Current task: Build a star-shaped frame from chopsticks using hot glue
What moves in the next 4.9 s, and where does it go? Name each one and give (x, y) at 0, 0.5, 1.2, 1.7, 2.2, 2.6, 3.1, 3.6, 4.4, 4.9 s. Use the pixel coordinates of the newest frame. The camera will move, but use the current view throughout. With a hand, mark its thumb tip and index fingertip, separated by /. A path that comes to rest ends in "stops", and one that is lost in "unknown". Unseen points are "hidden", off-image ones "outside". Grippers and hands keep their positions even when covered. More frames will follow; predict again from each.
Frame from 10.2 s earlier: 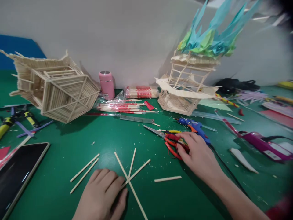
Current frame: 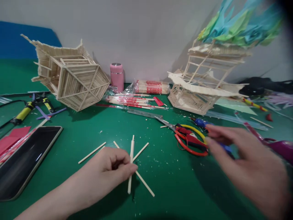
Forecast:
short wooden chopstick: (131, 167) (138, 168) (146, 170) (145, 170) (145, 169) stops
left hand: (138, 164)/(125, 178) (148, 178)/(136, 190) (126, 170)/(132, 168) (128, 168)/(131, 169) (128, 165)/(132, 168) (126, 167)/(131, 168) (124, 171)/(132, 164) stops
right hand: (211, 139)/(208, 129) (155, 175)/(147, 177) (150, 168)/(145, 177) (150, 169)/(145, 178) (148, 167)/(147, 178) (148, 169)/(143, 170) (146, 167)/(146, 174) stops

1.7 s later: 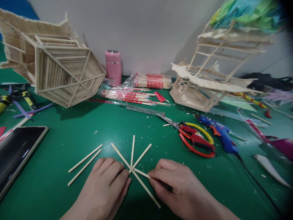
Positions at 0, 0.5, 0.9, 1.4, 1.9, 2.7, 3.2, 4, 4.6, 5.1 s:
left hand: (129, 176)/(132, 176) (129, 174)/(133, 176) (127, 176)/(133, 176) (124, 180)/(133, 170) (122, 180)/(132, 169) (125, 180)/(133, 171) (123, 181)/(133, 172) (127, 175)/(133, 169) (128, 178)/(133, 170) (128, 175)/(135, 168)
right hand: (154, 176)/(149, 186) (152, 174)/(151, 187) (152, 176)/(145, 176) (150, 174)/(150, 181) (150, 173)/(149, 181) (150, 173)/(150, 181) (150, 173)/(150, 181) (142, 189)/(149, 194) (144, 182)/(146, 191) (156, 175)/(155, 182)

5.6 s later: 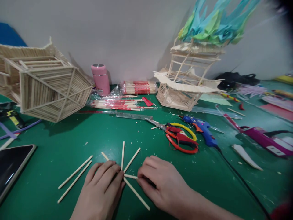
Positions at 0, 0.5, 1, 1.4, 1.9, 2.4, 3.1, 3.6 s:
wooden chopstick: (75, 182) (75, 182) (75, 182) (75, 182) (75, 182) (75, 182) (75, 182) (85, 169)
left hand: (121, 181)/(126, 173) (120, 182)/(126, 173) (118, 180)/(125, 172) (115, 181)/(125, 175) (116, 183)/(124, 173) (120, 184)/(126, 177) (102, 180)/(109, 170) (78, 177)/(74, 188)
right hand: (140, 177)/(142, 182) (139, 175)/(140, 182) (139, 176)/(139, 183) (138, 175)/(138, 183) (136, 184)/(136, 189) (135, 184)/(136, 191) (146, 169)/(146, 176) (159, 155)/(159, 162)

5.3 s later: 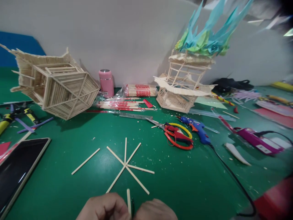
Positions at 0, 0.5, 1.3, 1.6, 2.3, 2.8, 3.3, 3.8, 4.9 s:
wooden chopstick: hidden (126, 193) (121, 190) (122, 187) (122, 189) (121, 190) (121, 191) (121, 191) (121, 187)

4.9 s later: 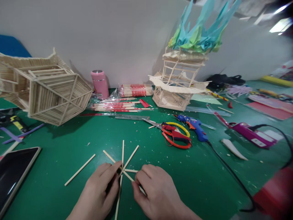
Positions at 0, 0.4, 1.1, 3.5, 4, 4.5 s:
short wooden chopstick: (136, 171) (135, 172) (136, 171) (130, 171) stops
left hand: (116, 175)/(126, 165) (113, 179)/(123, 174) (111, 176)/(120, 171) unknown
right hand: (137, 179)/(139, 187) (137, 179)/(139, 187) (137, 180)/(139, 186) (126, 162)/(124, 165) stops

